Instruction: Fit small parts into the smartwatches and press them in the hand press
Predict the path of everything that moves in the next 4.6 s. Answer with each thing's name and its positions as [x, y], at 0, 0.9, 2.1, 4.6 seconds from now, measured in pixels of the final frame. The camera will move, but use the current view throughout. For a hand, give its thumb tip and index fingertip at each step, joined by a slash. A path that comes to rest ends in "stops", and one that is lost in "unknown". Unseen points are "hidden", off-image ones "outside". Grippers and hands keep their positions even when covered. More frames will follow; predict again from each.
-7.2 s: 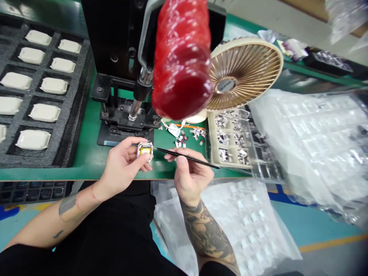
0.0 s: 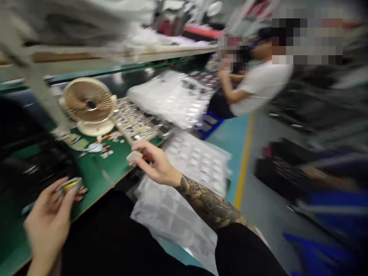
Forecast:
cream smartwatch body: [71, 186] [62, 188] [39, 216] hidden
cream watch back cover: [135, 157] [61, 186] [39, 214] hidden
left hand: [79, 190]/[69, 179] [60, 188]/[64, 178] [46, 216]/[37, 203] unknown
right hand: [135, 160]/[130, 152] [71, 188]/[57, 182] [1, 196]/outside unknown

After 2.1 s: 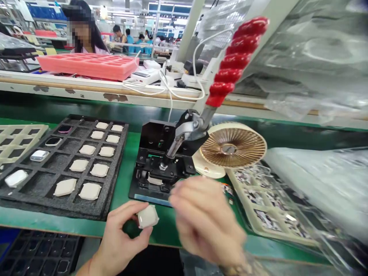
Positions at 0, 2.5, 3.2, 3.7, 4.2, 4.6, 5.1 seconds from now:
black tweezers: [197, 222] [197, 222] [196, 202] [214, 211] [200, 229] [183, 215] [192, 214]
cream smartwatch body: [16, 178] [21, 172] [103, 191] [189, 210] [192, 209] [193, 212] [170, 203]
left hand: [149, 222]/[152, 206] [24, 170]/[34, 164] unknown

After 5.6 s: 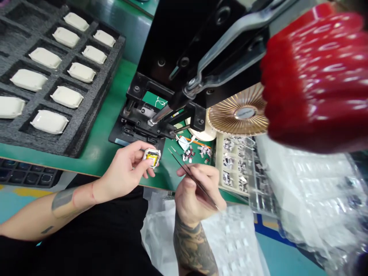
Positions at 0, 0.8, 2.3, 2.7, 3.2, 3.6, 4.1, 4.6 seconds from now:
black tweezers: [194, 179] [184, 178] [187, 171] [271, 250] [198, 191] [178, 166] stops
cream smartwatch body: [152, 158] [149, 158] [147, 156] [147, 156] [151, 165] [147, 164] [152, 170] [155, 165]
tiny watch component: hidden hidden hidden hidden hidden hidden [229, 149] [220, 162]
left hand: [155, 159]/[155, 153] [157, 160]/[157, 158] [155, 159]/[157, 144] [155, 154]/[151, 142] [159, 168]/[153, 156] [154, 167]/[150, 156] [153, 173]/[159, 166] [157, 168]/[155, 161]
right hand: [184, 174]/[193, 167] [172, 174]/[174, 168] [180, 167]/[178, 165] [281, 230]/[254, 224] [203, 180]/[197, 173] [204, 167]/[196, 156] [233, 158]/[223, 150] [218, 165]/[223, 160]

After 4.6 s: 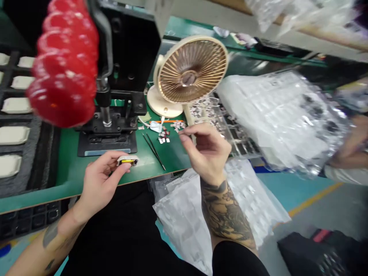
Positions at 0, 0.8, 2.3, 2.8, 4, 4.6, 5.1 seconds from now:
cream smartwatch body: [128, 161] [124, 161] hidden [121, 153] [117, 154] [122, 159] [112, 156]
cream watch back cover: hidden hidden [248, 187] [126, 166] [122, 153] [122, 157] [112, 155]
right hand: [180, 136]/[181, 130] [121, 170]/[117, 158] [243, 186]/[247, 179] [136, 160]/[127, 158] [128, 159]/[115, 154] [127, 158]/[123, 155] [118, 138]/[125, 61]

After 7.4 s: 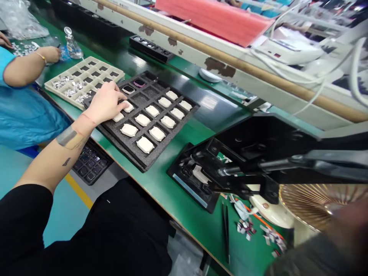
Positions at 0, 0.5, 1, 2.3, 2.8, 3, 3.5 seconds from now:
black tweezers: [226, 232] [226, 232] [245, 250] [252, 254] [262, 263] [255, 248] hidden
cream smartwatch body: [128, 107] [135, 110] hidden hidden hidden hidden hidden
cream watch back cover: [128, 106] [135, 109] hidden hidden hidden hidden hidden
cream smartwatch body: hidden hidden hidden [215, 209] [217, 205] [221, 207] [238, 225]

